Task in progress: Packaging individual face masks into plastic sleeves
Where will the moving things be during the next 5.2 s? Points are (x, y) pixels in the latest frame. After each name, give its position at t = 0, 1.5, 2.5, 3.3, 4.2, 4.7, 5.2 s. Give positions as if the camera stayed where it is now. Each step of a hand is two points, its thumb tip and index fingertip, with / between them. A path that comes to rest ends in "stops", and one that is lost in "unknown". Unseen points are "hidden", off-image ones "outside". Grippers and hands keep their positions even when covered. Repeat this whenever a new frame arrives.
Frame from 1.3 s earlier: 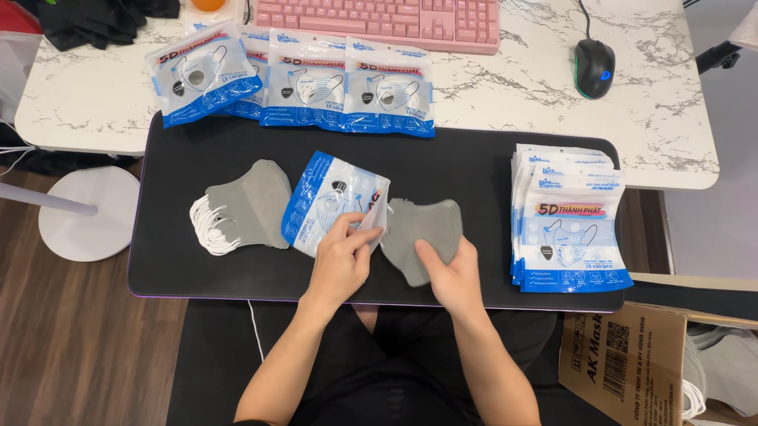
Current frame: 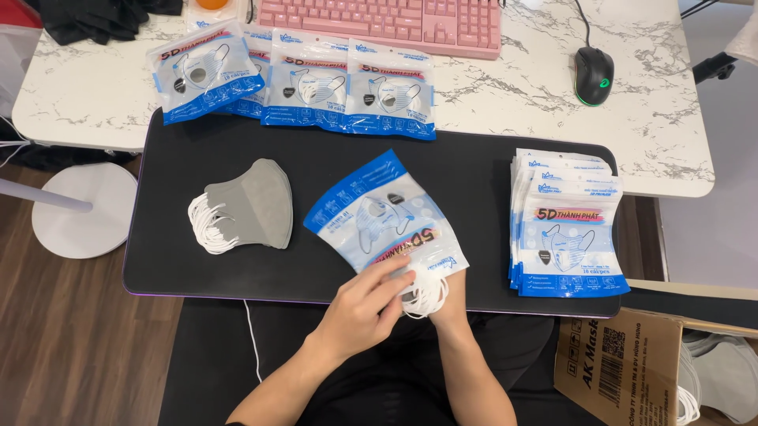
blue and white plastic mask sleeve: (386, 221) (373, 247) (380, 272) (381, 291) (384, 294) (405, 296) (401, 291)
left hand: (397, 288)/(411, 276) (402, 296)/(411, 284) (338, 273)/(348, 278) (349, 290)/(346, 298) (361, 290)/(360, 297) (360, 290)/(369, 301) (370, 343)/(362, 257)
right hand: (380, 266)/(394, 255) (402, 281)/(403, 260) (428, 293)/(418, 296) (434, 286)/(435, 292) (396, 292)/(406, 281) (401, 288)/(379, 291) (461, 276)/(443, 278)

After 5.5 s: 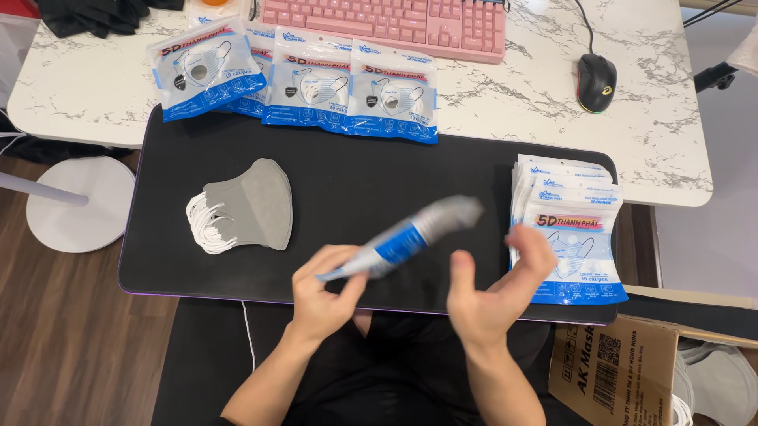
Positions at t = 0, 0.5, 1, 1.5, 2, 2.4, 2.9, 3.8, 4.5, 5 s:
blue and white plastic mask sleeve: (403, 240) (482, 107) (480, 92) stops
gray face mask: (250, 206) (250, 206) (250, 206) (250, 206) (250, 206) (258, 205) (257, 208) (411, 235) (409, 233) (407, 231)
left hand: (365, 264)/(366, 257) (383, 275)/(380, 250) (385, 277)/(378, 256) (344, 255)/(343, 241) (272, 195)/(244, 167) (259, 187)/(243, 172) (241, 186)/(242, 177) (386, 203)/(376, 182) (264, 188)/(253, 174) (258, 187)/(243, 174)
right hand: (463, 251)/(519, 230) (473, 130)/(503, 105) (506, 111)/(530, 83) (416, 197)/(415, 183) (415, 220)/(410, 214) (450, 237)/(394, 247) (444, 212)/(423, 198) (411, 230)/(400, 201) (445, 204)/(397, 200) (441, 203)/(397, 197)

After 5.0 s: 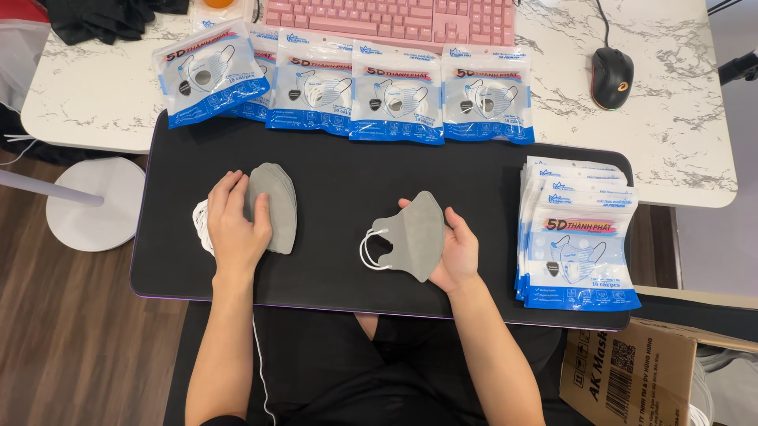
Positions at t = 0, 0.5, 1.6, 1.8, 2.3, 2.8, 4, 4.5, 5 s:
gray face mask: (411, 237) (411, 236) (415, 237) (426, 230) hidden hidden hidden hidden hidden
gray face mask: (262, 208) (262, 213) (359, 239) (392, 248) (409, 238) (409, 241) (404, 242) (405, 242) hidden
gray face mask: hidden hidden (259, 211) (259, 211) (259, 211) (259, 211) (259, 211) (262, 212) (404, 245)
left hand: (262, 192)/(247, 180) (276, 196)/(254, 183) (351, 220)/(348, 205) (382, 225)/(386, 209) (406, 209)/(406, 201) (409, 210)/(406, 211) (263, 193)/(249, 182) (233, 205)/(228, 211) (397, 232)/(397, 217)
right hand: (447, 208)/(401, 201) (445, 208)/(404, 201) (423, 222)/(403, 207) (422, 220)/(405, 213) (419, 227)/(405, 214) (416, 235)/(406, 218) (411, 238)/(401, 213) (411, 237)/(401, 214) (413, 235)/(406, 219)

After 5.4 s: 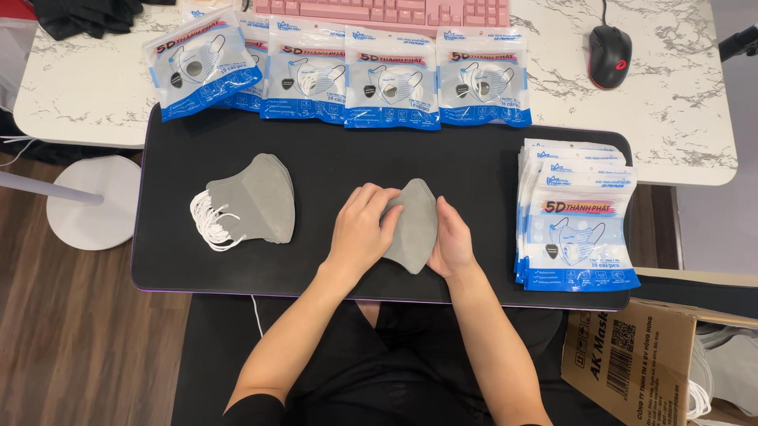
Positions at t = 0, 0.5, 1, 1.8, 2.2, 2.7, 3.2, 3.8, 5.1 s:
gray face mask: (253, 200) (253, 200) (253, 200) (253, 200) (254, 205) (372, 237) (406, 226) (404, 225) (397, 225)
left hand: (398, 206)/(397, 196) (390, 202)/(383, 188) (252, 180)/(245, 173) (253, 185)/(239, 171) (227, 191)/(227, 194) (356, 211)/(355, 194) (400, 203)/(402, 192) (389, 205)/(382, 189) (261, 186)/(244, 171)
right hand: (440, 193)/(406, 193) (405, 217)/(402, 204) (403, 217)/(400, 204) (404, 217)/(399, 205) (403, 218)/(398, 204) (409, 216)/(402, 204) (431, 198)/(405, 200) (405, 215)/(401, 202) (401, 214)/(397, 205)

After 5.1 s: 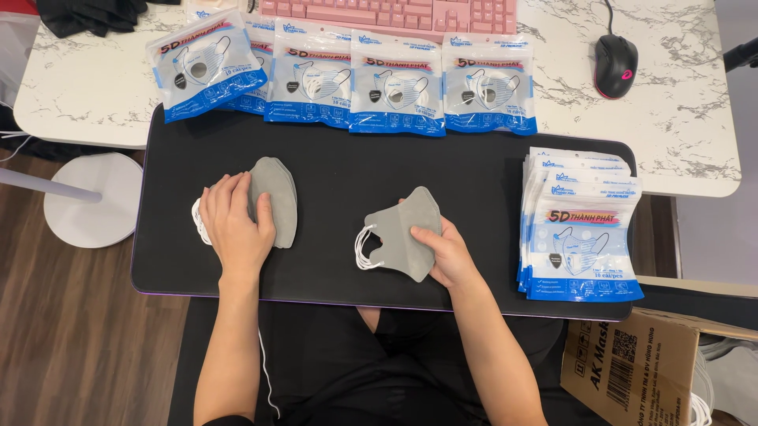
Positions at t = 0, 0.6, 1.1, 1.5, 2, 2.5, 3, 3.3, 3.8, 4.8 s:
gray face mask: (262, 202) (262, 202) (265, 204) (288, 229) (405, 235) (414, 234) (411, 236) (407, 234) stops
left hand: (266, 191)/(250, 176) (265, 192)/(247, 176) (260, 192)/(250, 197) (262, 214)/(244, 215) (401, 210)/(397, 199) (414, 211)/(408, 202) (411, 213)/(406, 202) (368, 209)/(362, 187) (282, 185)/(265, 171) (267, 187)/(254, 169)
right hand: (408, 223)/(404, 213) (408, 224)/(405, 212) (409, 225)/(407, 214) (410, 224)/(406, 212) (432, 211)/(410, 212) (414, 227)/(410, 213) (412, 230)/(409, 215) (411, 226)/(408, 208) stops

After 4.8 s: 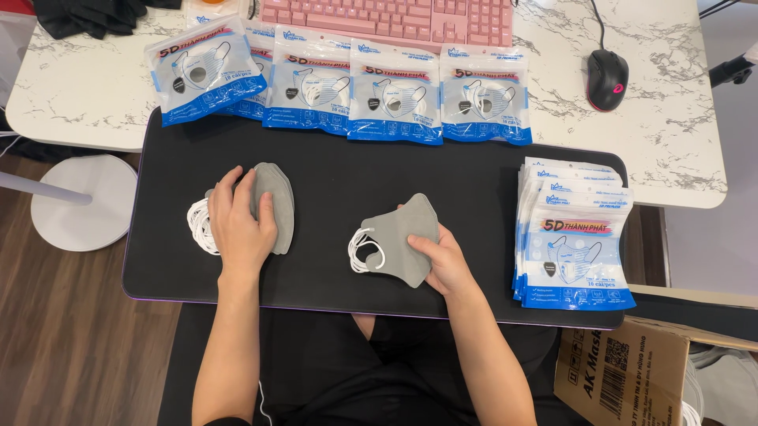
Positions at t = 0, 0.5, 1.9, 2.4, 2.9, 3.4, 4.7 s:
gray face mask: (259, 208) (256, 216) (411, 242) stops
gray face mask: hidden hidden (260, 208) (260, 208) (260, 208) (260, 208) (274, 227)
left hand: (265, 193)/(252, 175) (239, 194)/(234, 204) (409, 214)/(404, 203) (266, 188)/(260, 182) (264, 189)/(252, 173) (263, 189)/(248, 175) (250, 208)/(247, 206)

